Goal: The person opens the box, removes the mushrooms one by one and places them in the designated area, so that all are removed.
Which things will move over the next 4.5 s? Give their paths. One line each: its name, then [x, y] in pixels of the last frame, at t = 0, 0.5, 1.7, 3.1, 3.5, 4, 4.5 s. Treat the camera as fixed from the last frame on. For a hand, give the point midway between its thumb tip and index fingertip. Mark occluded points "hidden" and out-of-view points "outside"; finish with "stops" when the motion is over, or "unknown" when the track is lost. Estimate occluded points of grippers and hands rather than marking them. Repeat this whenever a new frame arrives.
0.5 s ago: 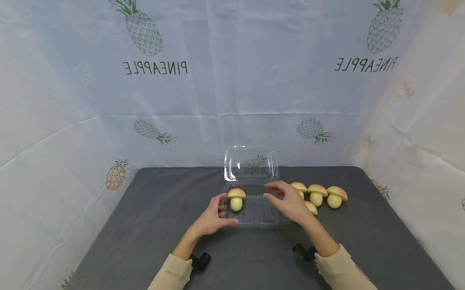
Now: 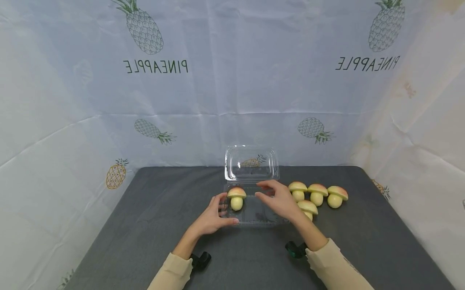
yellow toy mushroom with reddish cap: [237, 197] [237, 197] [236, 198] [241, 199] [246, 199] [256, 201] [269, 203]
right hand: [256, 191] [249, 190] [237, 191] [238, 194] [244, 194] [254, 196] [269, 198]

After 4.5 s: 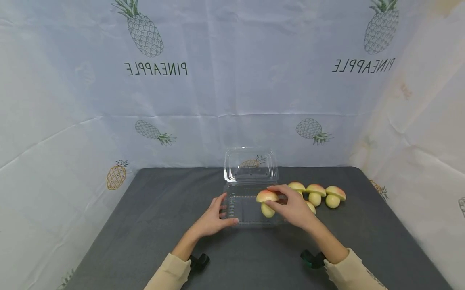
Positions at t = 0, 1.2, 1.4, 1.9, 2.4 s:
yellow toy mushroom with reddish cap: [267, 202] [307, 207] [314, 208] [326, 210] [328, 213]
right hand: [267, 197] [309, 202] [316, 204] [329, 205] [332, 209]

